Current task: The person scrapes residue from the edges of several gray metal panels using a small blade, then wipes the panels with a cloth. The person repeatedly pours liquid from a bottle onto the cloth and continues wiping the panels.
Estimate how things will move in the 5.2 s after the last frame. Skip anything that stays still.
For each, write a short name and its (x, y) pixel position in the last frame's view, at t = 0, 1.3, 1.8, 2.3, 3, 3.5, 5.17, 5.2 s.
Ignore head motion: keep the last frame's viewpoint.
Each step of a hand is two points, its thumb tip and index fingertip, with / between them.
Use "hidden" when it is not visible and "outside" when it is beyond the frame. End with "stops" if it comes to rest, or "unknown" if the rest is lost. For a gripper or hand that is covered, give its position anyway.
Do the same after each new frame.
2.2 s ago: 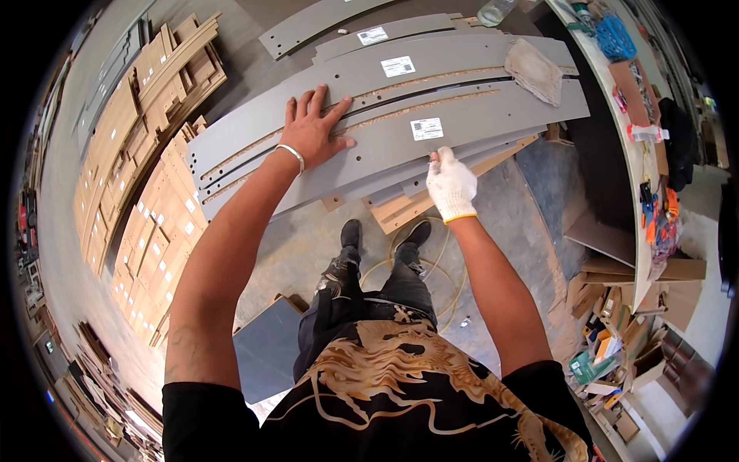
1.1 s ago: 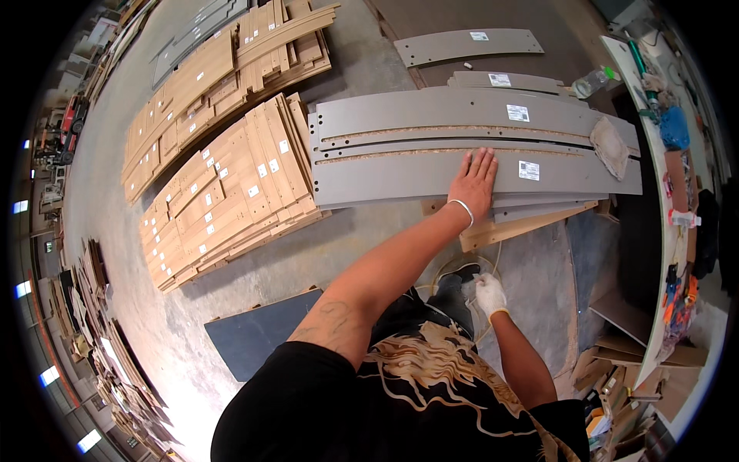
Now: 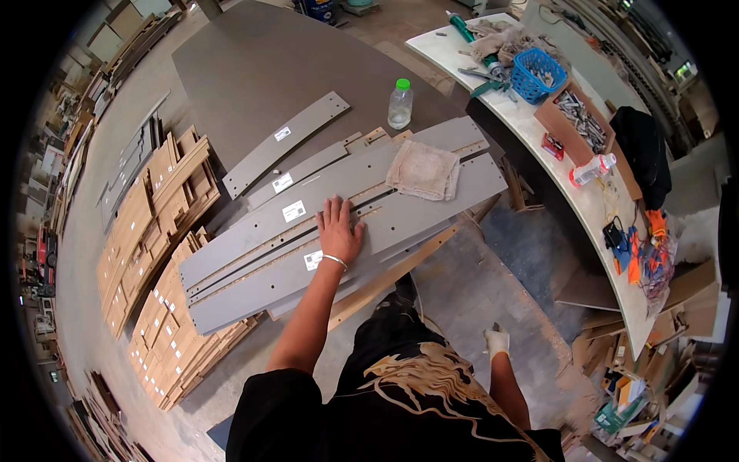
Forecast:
beige cloth rag: (424, 170) (424, 170) (424, 170) (430, 182) (485, 138) (494, 135) (464, 84) (463, 84)
clear plastic bottle with green cap: (401, 104) (401, 104) (401, 104) (401, 104) (401, 104) (436, 95) (409, 62) (406, 62)
small metal scraper blade: (497, 327) (437, 207) (439, 196) (523, 116) stops
left hand: (359, 223)/(346, 200) (371, 188)/(358, 169) (378, 188)/(363, 165) (408, 206)/(393, 195) (392, 128)/(372, 118) (423, 100)/(434, 89) (391, 75)/(401, 70) (388, 76)/(398, 71)
right hand: (487, 327)/(490, 325) (441, 209)/(443, 205) (439, 195)/(433, 190) (524, 119)/(530, 107) (498, 148)/(489, 145) (515, 144)/(493, 140) (498, 88)/(462, 83) (500, 88)/(463, 82)

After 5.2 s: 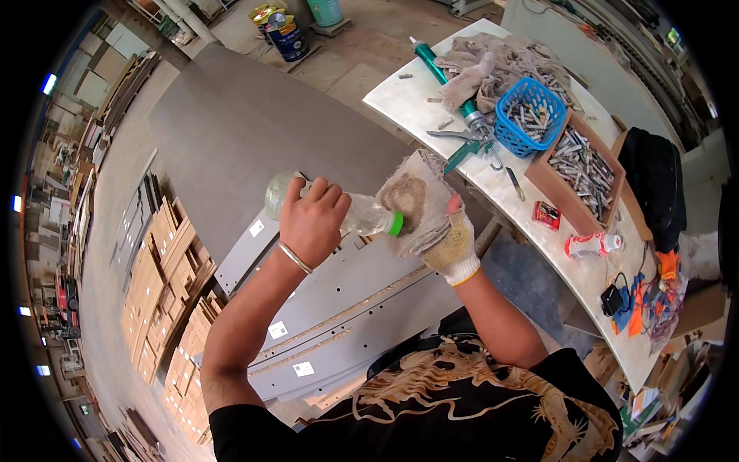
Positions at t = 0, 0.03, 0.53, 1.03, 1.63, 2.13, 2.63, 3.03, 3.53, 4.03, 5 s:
beige cloth rag: (416, 204) (415, 205) (405, 218) (506, 246) (434, 274) (439, 259) (439, 203) (440, 231) (442, 204) (468, 277) (435, 255)
clear plastic bottle with green cap: (335, 208) (331, 209) (346, 192) (327, 198) (351, 194) stops
left hand: (324, 210)/(334, 206) (322, 212)/(330, 207) (329, 195)/(338, 181) (334, 211)/(316, 200) (343, 302)/(319, 284) (331, 307)/(313, 287) unknown
right hand: (465, 194)/(420, 181) (467, 194)/(421, 181) (453, 204)/(411, 195) (538, 250)/(514, 233) (423, 296)/(428, 270) (429, 272)/(442, 246) (432, 219)/(444, 193) (440, 249)/(450, 221) (444, 223)/(448, 196) (463, 296)/(473, 266) (423, 273)/(421, 252)

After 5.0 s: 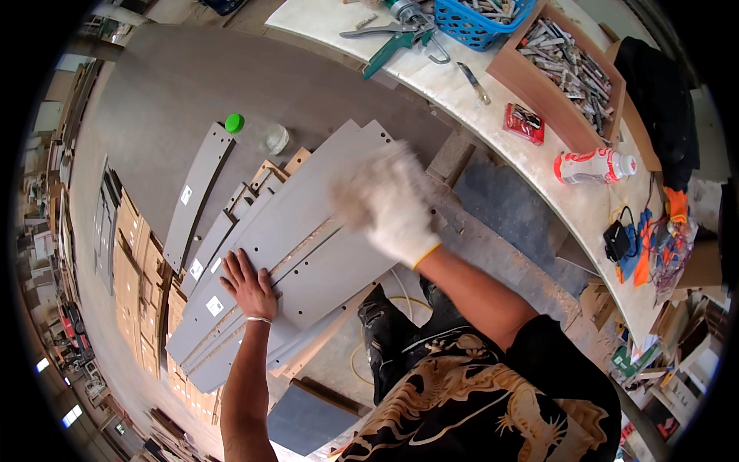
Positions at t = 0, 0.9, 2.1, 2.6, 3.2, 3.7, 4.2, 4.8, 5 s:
beige cloth rag: (369, 187) (335, 292) (386, 211) (398, 169) (269, 230) (380, 129) (380, 132) (347, 266) (350, 261)
right hand: (362, 212)/(359, 185) (345, 307)/(338, 276) (379, 214)/(388, 194) (359, 202)/(371, 167) (287, 247)/(272, 216) (355, 165)/(373, 128) (372, 162)/(378, 128) (353, 297)/(340, 264) (358, 296)/(343, 260)

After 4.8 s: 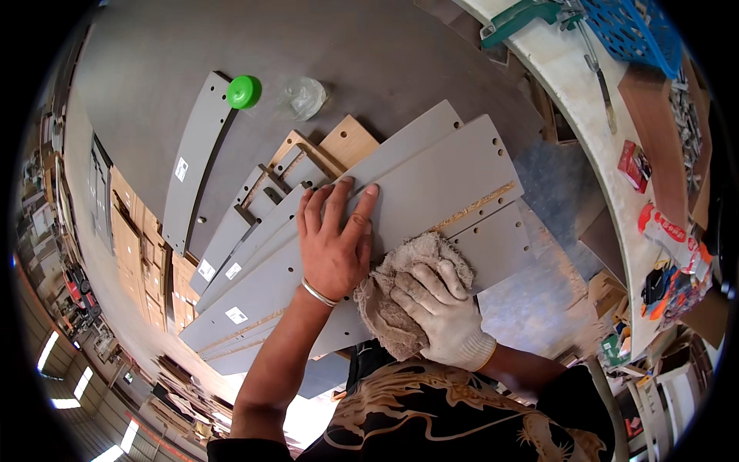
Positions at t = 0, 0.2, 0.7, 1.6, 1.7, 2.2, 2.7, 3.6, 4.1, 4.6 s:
beige cloth rag: (406, 291) (410, 285) (416, 284) (347, 184) (327, 183) (246, 283) (456, 250) (415, 150) (263, 269) (267, 257)
clear plastic bottle with green cap: (279, 97) (279, 97) (279, 97) (174, 194) (176, 249) (198, 318) (190, 194) (193, 203) stops
left hand: (359, 226)/(371, 186) (362, 217)/(374, 176) (331, 215)/(314, 177) (183, 198)/(186, 183) (180, 245)/(182, 236) (207, 305)/(195, 305) (211, 188)/(192, 182) (255, 302)/(231, 287) unknown
right hand: (411, 328)/(400, 291) (417, 326)/(403, 286) (429, 325)/(420, 280) (411, 167)/(357, 141) (389, 165)/(330, 141) (261, 261)/(230, 246) (490, 275)/(465, 225) (379, 196)/(387, 156) (287, 286)/(268, 255) (271, 284)/(260, 247)

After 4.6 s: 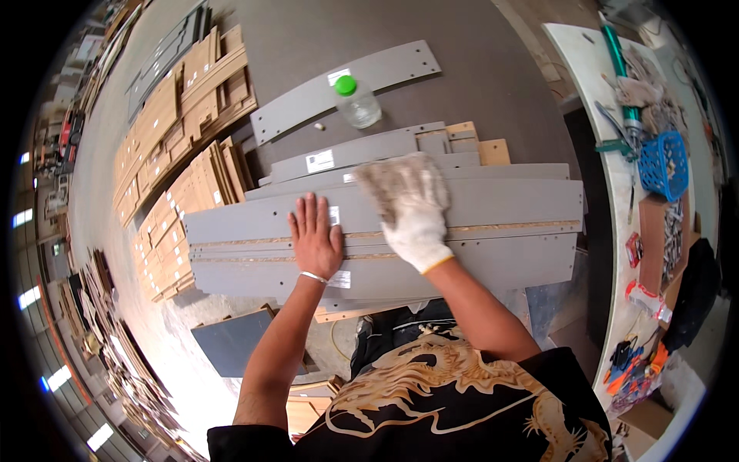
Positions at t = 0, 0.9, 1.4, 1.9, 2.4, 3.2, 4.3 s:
beige cloth rag: (400, 185) (195, 208) (307, 176) (198, 218) (199, 233) (202, 231) (206, 225)
left hand: (333, 228)/(320, 199) (349, 251)/(350, 233) (357, 256)/(361, 235) (366, 252)/(374, 230) (364, 249)/(370, 229) (366, 242)/(362, 216) (360, 257)/(356, 221)
right hand: (385, 208)/(395, 175) (208, 225)/(202, 202) (319, 213)/(304, 180) (212, 249)/(207, 231) (201, 235)/(194, 220) (214, 257)/(205, 239) (213, 247)/(206, 228)

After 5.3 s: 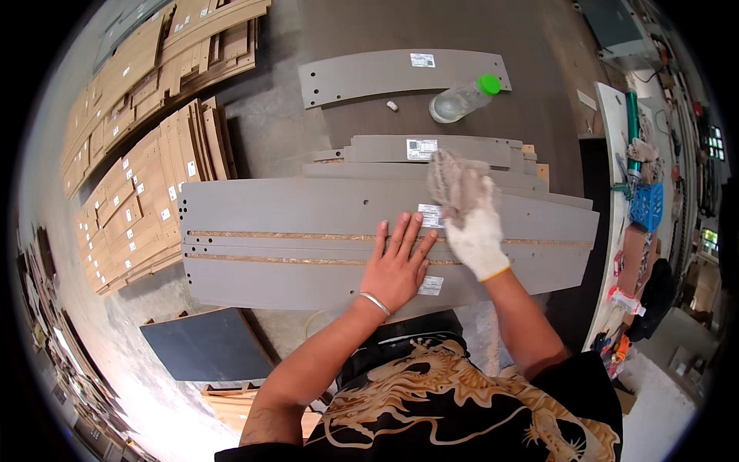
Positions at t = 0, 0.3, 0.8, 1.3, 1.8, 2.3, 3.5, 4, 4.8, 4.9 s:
beige cloth rag: (457, 184) (346, 176) (584, 218) (533, 201) (489, 180) (428, 179) (433, 187) (299, 179) (395, 181) (515, 191)
clear plastic bottle with green cap: (463, 100) (463, 100) (463, 100) (492, 112) (470, 128) (341, 140) (356, 56) stops
left hand: (423, 262)/(427, 233) (404, 261)/(413, 233) (437, 125)/(421, 81) (471, 117)/(485, 93) (453, 135)/(464, 125) (319, 148)/(326, 113) (417, 270)/(409, 236) (407, 266)/(402, 229) (402, 267)/(394, 231) (411, 267)/(407, 225)
right hand: (433, 212)/(438, 172) (356, 212)/(349, 178) (584, 231)/(576, 215) (554, 216)/(539, 194) (523, 191)/(495, 162) (478, 183)/(442, 156) (390, 208)/(386, 175) (322, 211)/(311, 176) (408, 212)/(402, 182) (497, 214)/(502, 190)

